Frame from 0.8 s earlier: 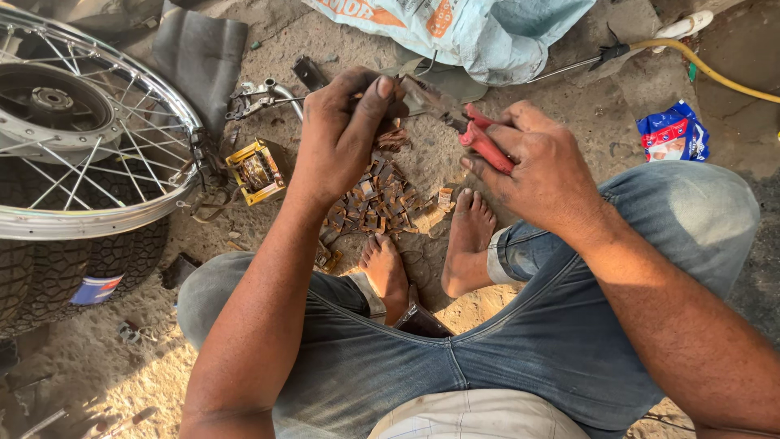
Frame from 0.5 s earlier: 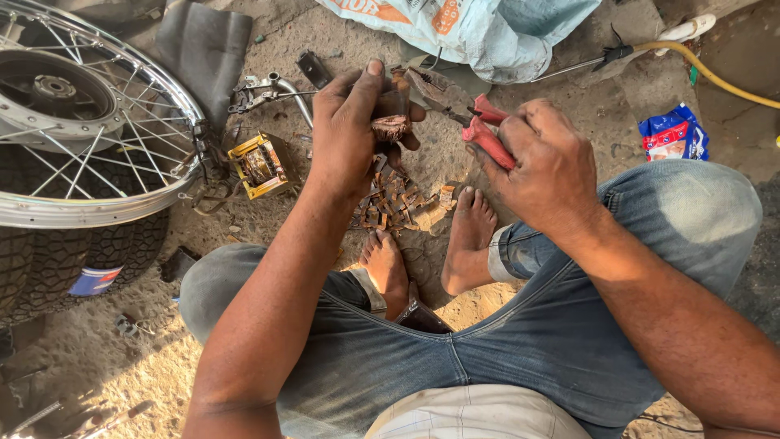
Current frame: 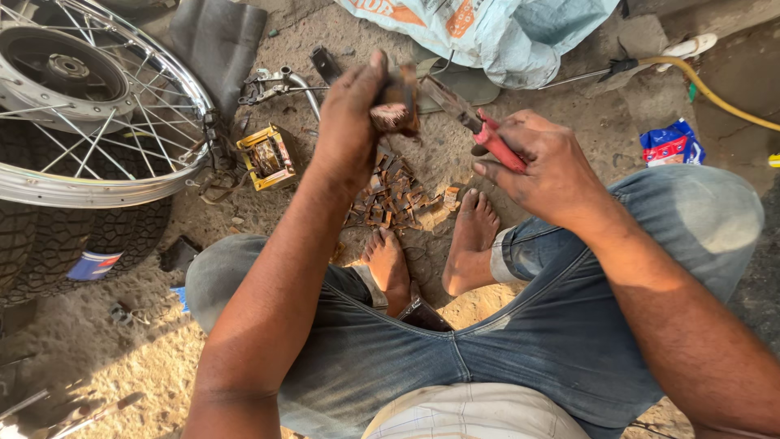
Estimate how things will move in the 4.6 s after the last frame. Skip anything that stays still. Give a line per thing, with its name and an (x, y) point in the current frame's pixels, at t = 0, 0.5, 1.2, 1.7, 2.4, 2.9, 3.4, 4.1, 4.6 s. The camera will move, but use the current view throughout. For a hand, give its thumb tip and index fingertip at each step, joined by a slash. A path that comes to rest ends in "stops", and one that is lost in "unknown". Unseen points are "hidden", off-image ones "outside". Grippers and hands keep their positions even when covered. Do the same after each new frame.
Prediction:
red-handled pliers: (477, 128) (463, 151) (459, 160) (437, 159) (424, 139) (471, 159) (399, 209) (406, 200) (396, 198)
small copper-wound transformer core: (392, 104) (379, 113) (398, 100) (400, 94) (356, 93) (307, 92) (318, 110) (334, 108) (342, 109)
left hand: (376, 48)/(402, 66) (381, 59)/(394, 76) (387, 56)/(407, 90) (383, 45)/(395, 74) (370, 17)/(366, 33) (239, 27)/(299, 77) (249, 45)/(310, 89) (303, 39)/(329, 83) (299, 33)/(321, 83)
right hand: (476, 169)/(485, 138) (473, 196)/(471, 159) (475, 197)/(480, 146) (448, 196)/(468, 151) (429, 182)/(428, 146) (451, 201)/(448, 185) (431, 256)/(403, 248) (434, 249)/(414, 258) (402, 245)/(393, 245)

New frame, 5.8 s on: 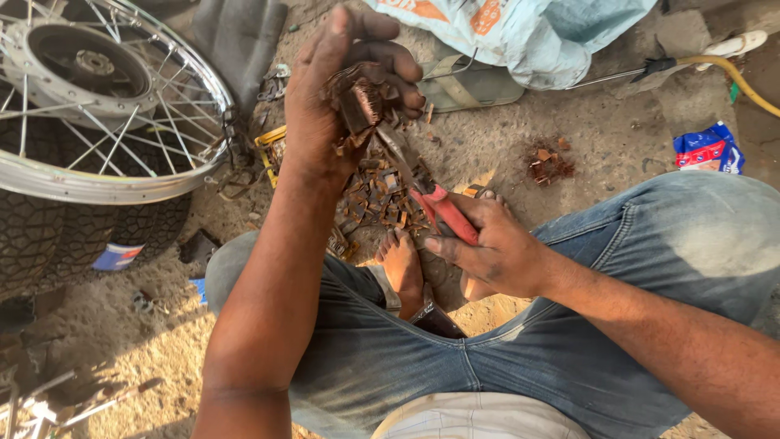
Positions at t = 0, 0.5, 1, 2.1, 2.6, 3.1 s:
red-handled pliers: (425, 191) (448, 160) (473, 138) (461, 141) (485, 133) (567, 92)
small copper-wound transformer core: (360, 102) (395, 70) (387, 88) (417, 104) (398, 99) (374, 89)
left hand: (325, 9)/(383, 40) (344, 23)/(397, 39) (343, 38)/(395, 67) (436, 89)/(406, 70) (358, 49)/(398, 67) (327, 47)/(377, 69)
right hand: (431, 244)/(434, 228) (445, 213)/(454, 193) (468, 187)/(478, 154) (451, 198)/(451, 177) (470, 203)/(488, 135) (562, 148)/(555, 131)

